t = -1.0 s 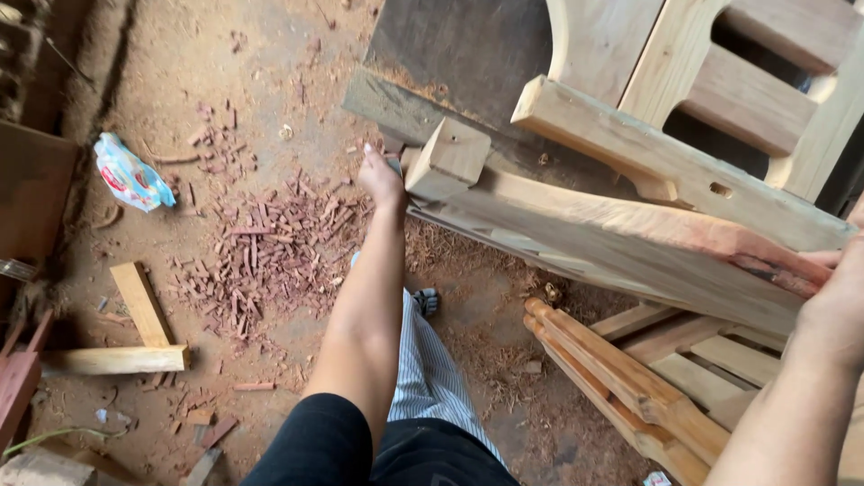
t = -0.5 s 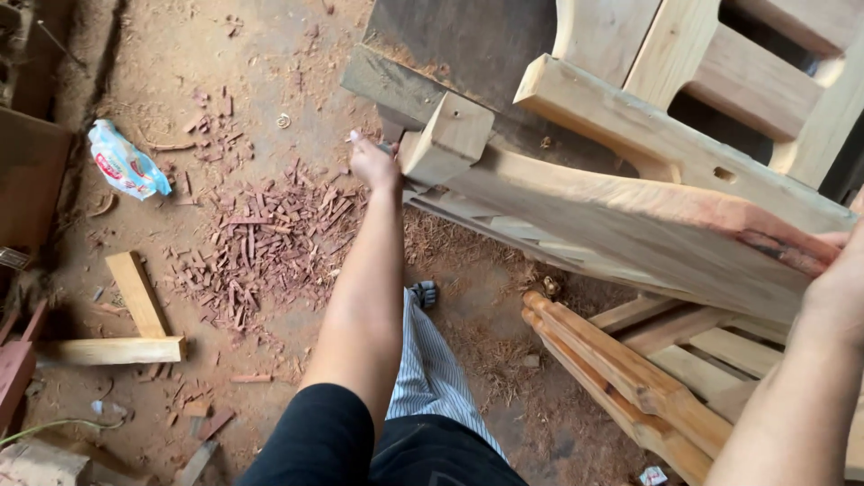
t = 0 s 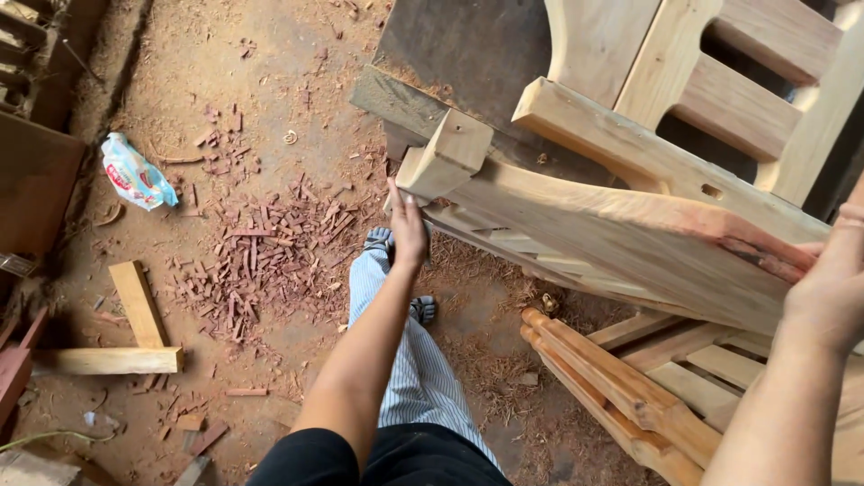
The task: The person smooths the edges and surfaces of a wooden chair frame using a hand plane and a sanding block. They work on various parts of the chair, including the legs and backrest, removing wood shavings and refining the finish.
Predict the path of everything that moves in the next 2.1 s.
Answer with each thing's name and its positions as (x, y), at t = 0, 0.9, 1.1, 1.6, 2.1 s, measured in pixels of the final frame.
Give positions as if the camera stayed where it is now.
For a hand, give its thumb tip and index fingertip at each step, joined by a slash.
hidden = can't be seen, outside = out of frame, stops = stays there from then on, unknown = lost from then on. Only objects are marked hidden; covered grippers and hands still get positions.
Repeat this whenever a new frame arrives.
wooden chair frame panel with curved top rail: (602, 235) (597, 250) (603, 247) (587, 346) (570, 406)
small grey sanding block: (391, 162) (386, 188) (374, 214) (346, 246) (373, 241)
left hand: (410, 197)/(395, 175) (364, 163)/(376, 168) (355, 182)/(373, 186) (317, 211)/(343, 226) (387, 200)/(384, 227)
right hand: (853, 220)/(833, 210) (835, 241)/(827, 235) (832, 251)/(818, 238) (776, 403)/(778, 401) outside

